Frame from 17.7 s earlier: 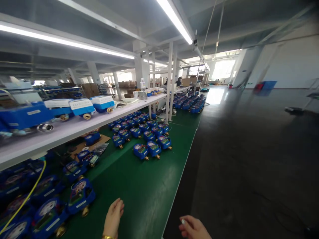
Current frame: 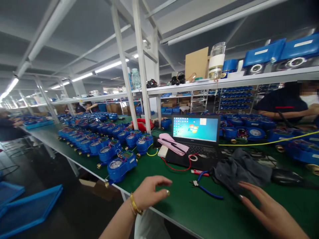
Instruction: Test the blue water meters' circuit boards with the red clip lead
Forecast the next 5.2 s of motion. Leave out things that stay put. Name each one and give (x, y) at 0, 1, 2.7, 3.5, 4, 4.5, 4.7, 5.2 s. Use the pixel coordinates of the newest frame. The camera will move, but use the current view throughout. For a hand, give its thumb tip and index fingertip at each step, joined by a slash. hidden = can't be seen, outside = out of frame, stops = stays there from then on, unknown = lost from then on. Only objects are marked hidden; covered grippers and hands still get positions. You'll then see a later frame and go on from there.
blue water meter: (122, 167) (145, 165) (153, 155) (153, 155) (152, 162) (151, 166) (152, 164) (150, 163)
red clip lead: (185, 168) (185, 168) (173, 142) (186, 155) (180, 150) (168, 146) (160, 148) (156, 155)
left hand: (165, 194)/(169, 184) (143, 176)/(138, 162) (185, 160)/(180, 157) (180, 150)/(180, 150) (158, 167)/(151, 153) (156, 174)/(149, 155) (159, 172)/(148, 154) (158, 170)/(149, 158)
right hand: (241, 197)/(238, 186) (169, 170)/(166, 166) (176, 142)/(175, 140) (190, 160)/(187, 167) (178, 156)/(178, 160) (165, 155)/(164, 154) (158, 157)/(157, 156) (155, 163)/(156, 163)

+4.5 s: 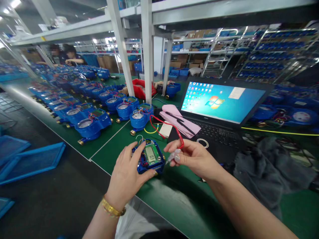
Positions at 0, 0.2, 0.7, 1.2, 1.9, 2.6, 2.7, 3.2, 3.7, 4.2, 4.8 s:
red clip lead: (180, 141) (164, 138) (154, 145) (152, 144) stops
right hand: (174, 157)/(171, 153) (159, 154)/(158, 150) (154, 161)/(156, 160) (152, 160)/(155, 160) (153, 160)/(154, 160) (150, 162)/(155, 163) (150, 161)/(155, 163) (150, 162)/(156, 162) (151, 162)/(156, 162) (151, 161)/(156, 162) (151, 161)/(159, 161)

